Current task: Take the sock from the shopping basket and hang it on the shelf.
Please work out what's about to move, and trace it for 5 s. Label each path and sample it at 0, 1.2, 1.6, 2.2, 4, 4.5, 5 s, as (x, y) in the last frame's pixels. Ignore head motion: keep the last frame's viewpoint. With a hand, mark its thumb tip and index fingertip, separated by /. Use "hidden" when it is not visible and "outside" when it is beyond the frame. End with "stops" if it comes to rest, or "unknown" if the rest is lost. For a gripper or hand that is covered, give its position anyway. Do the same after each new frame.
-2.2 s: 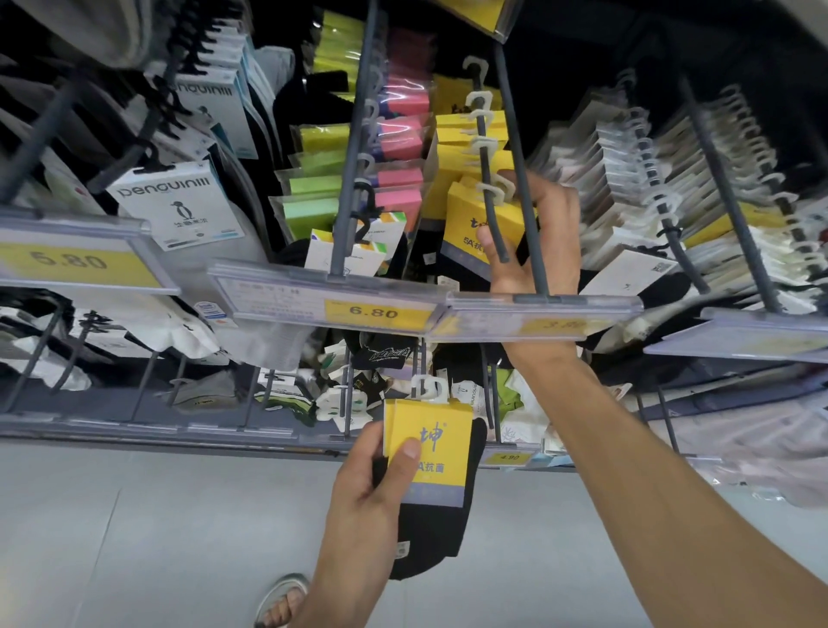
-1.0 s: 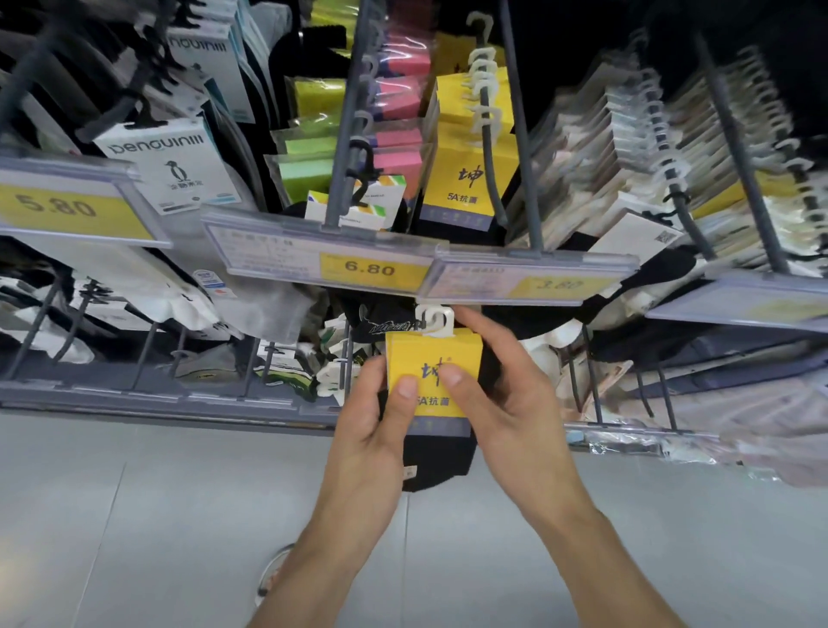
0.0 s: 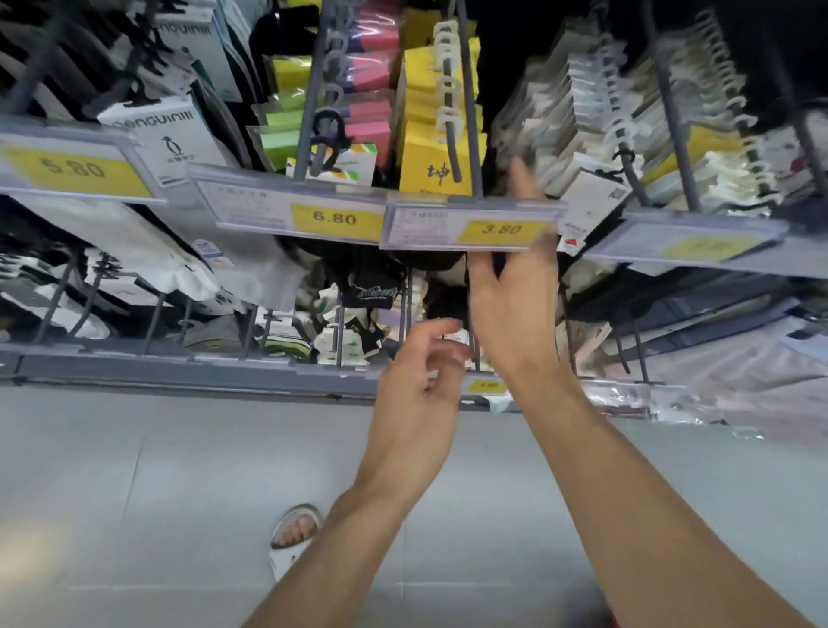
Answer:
left hand: (455, 350)/(473, 328) outside outside unknown
right hand: (481, 244)/(494, 191) outside outside unknown

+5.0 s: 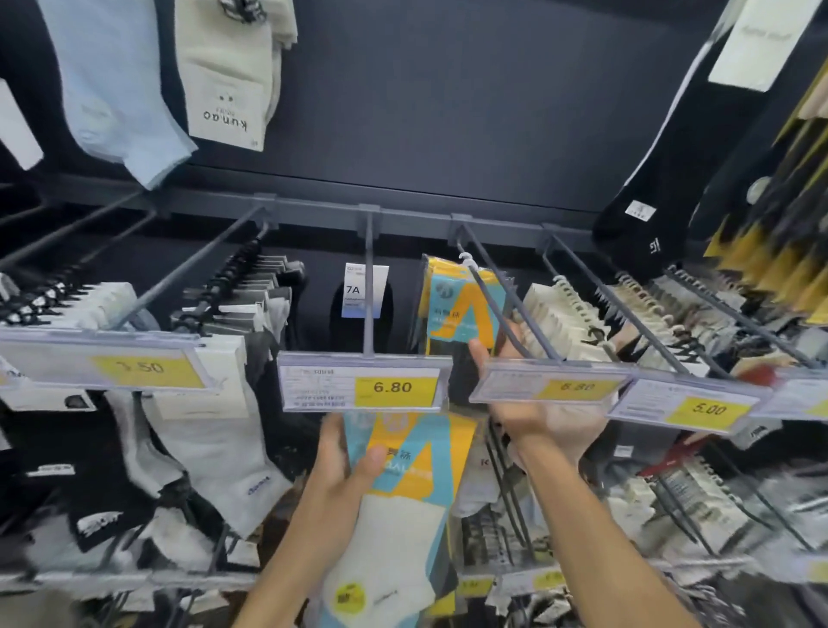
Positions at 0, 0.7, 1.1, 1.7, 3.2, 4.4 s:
dark socks in teal-orange pack: (461, 330) (459, 296) (459, 296) hidden hidden hidden
white socks in teal-orange pack: (395, 518) (457, 457) (450, 415) (441, 358) stops
left hand: (384, 450)/(368, 400) (461, 379)/(454, 335) unknown
right hand: (480, 406)/(491, 407) (509, 391)/(505, 374) unknown

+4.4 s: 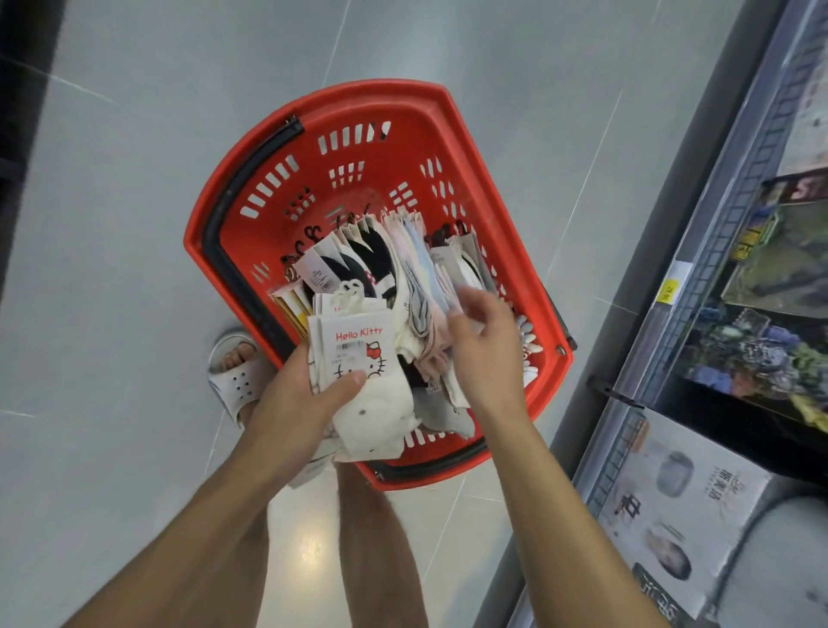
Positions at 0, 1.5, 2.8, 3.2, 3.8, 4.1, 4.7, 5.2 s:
white 7A socks: (463, 291) (474, 308) hidden hidden hidden hidden hidden hidden
left hand: (361, 370)/(350, 326) (344, 365)/(331, 323) unknown
right hand: (457, 305)/(460, 283) (467, 308)/(489, 282) unknown

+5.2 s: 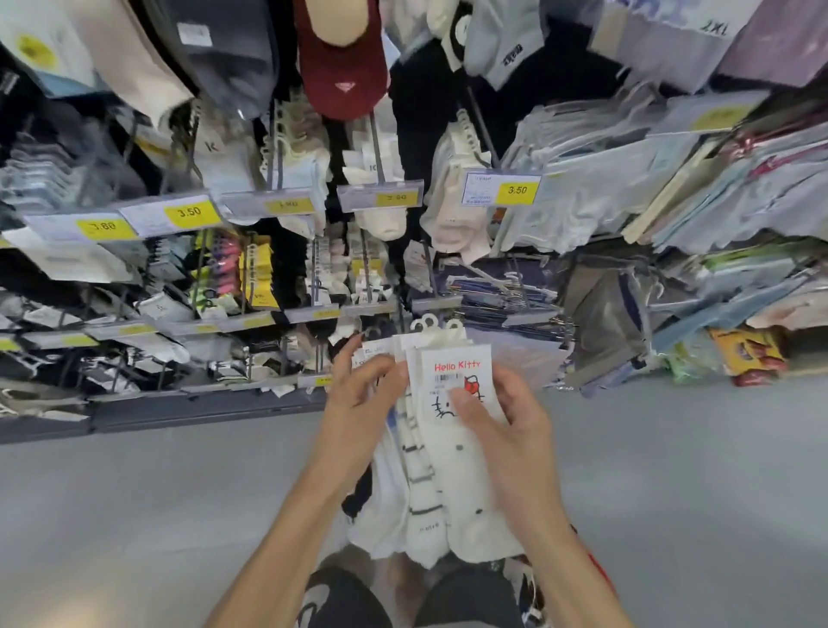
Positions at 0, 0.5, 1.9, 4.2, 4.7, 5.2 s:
dotted Hello Kitty socks: (466, 447) (446, 399) (425, 295) hidden hidden hidden
striped Hello Kitty socks: (419, 466) (407, 384) (375, 344) (415, 289) (375, 287) (375, 287)
white 7A socks: (379, 486) (392, 404) (368, 350) (359, 386) (295, 387) (42, 430)
left hand: (404, 364)/(419, 379) (415, 353)/(415, 354) (387, 376)/(396, 370) (377, 385)/(380, 371) (323, 398)/(298, 370) (73, 436)/(126, 378)
right hand: (452, 392)/(464, 365) (445, 363)/(450, 353) (433, 284)/(438, 271) (429, 303)/(436, 296) (308, 399)/(306, 364) (144, 404)/(144, 377)

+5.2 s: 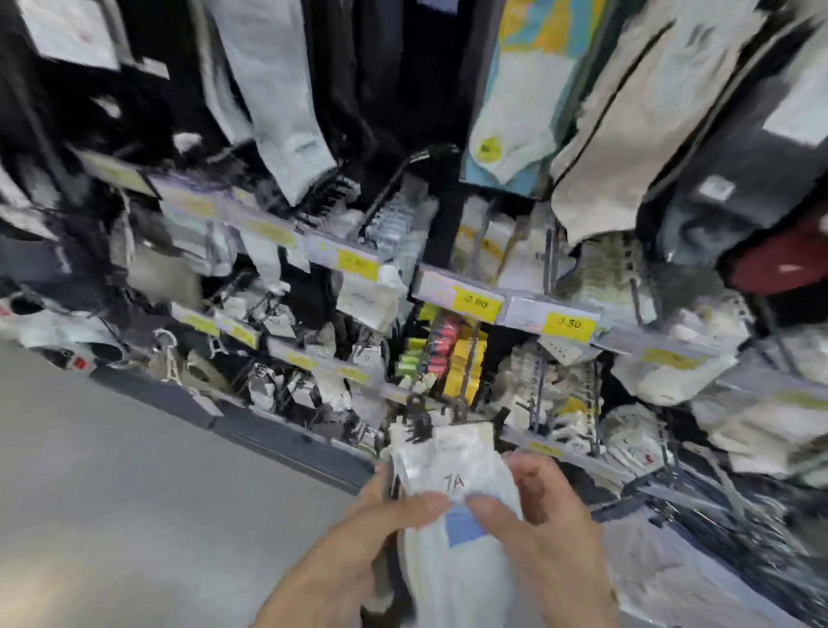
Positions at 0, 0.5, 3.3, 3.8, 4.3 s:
white 7A socks: (459, 537) hidden outside stops
black 7A socks: hidden outside (249, 60) (291, 30) (287, 35)
left hand: (447, 544)/(439, 466) (83, 313)/(188, 258) (344, 24)/(356, 46) (330, 5)/(355, 49) (331, 8)/(355, 48)
right hand: (464, 514)/(486, 485) (229, 291)/(248, 248) (349, 45)/outside unknown

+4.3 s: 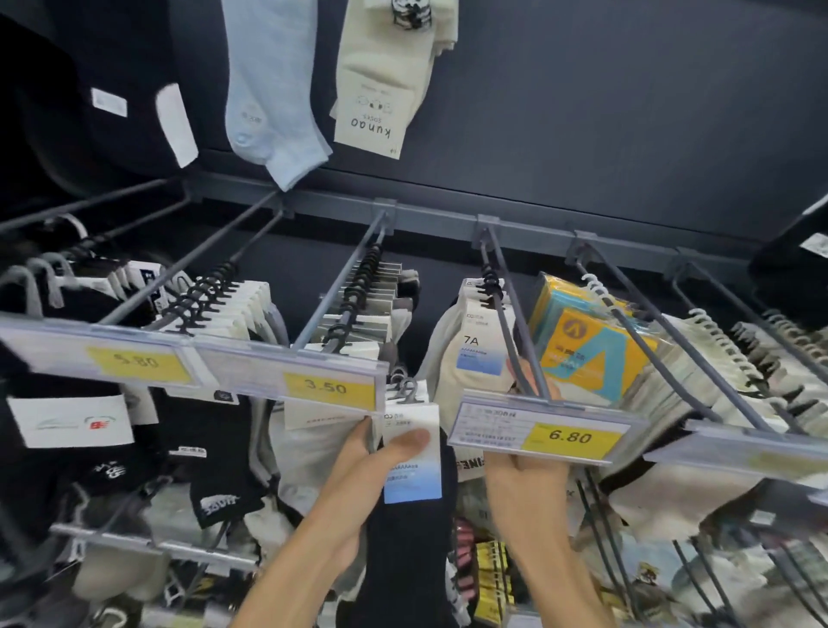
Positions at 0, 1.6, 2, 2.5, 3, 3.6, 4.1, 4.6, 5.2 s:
cream 7A socks: (474, 369) (456, 368) (456, 368) (456, 368) (456, 368) hidden hidden hidden hidden
black 7A socks: (409, 518) (492, 390) (472, 368) (472, 368) (472, 368) hidden hidden hidden hidden
gray 7A socks: hidden (412, 514) (421, 523) (482, 491) (464, 429) hidden hidden hidden hidden
left hand: (426, 440)/(417, 411) (423, 426)/(420, 404) (444, 431)/(443, 405) (437, 473)/(446, 477) (415, 551)/(410, 561) outside outside outside outside
right hand: (469, 429)/(472, 414) (489, 363)/(512, 310) (476, 412)/(457, 398) (545, 402)/(533, 378) (493, 407)/(487, 389) outside unknown

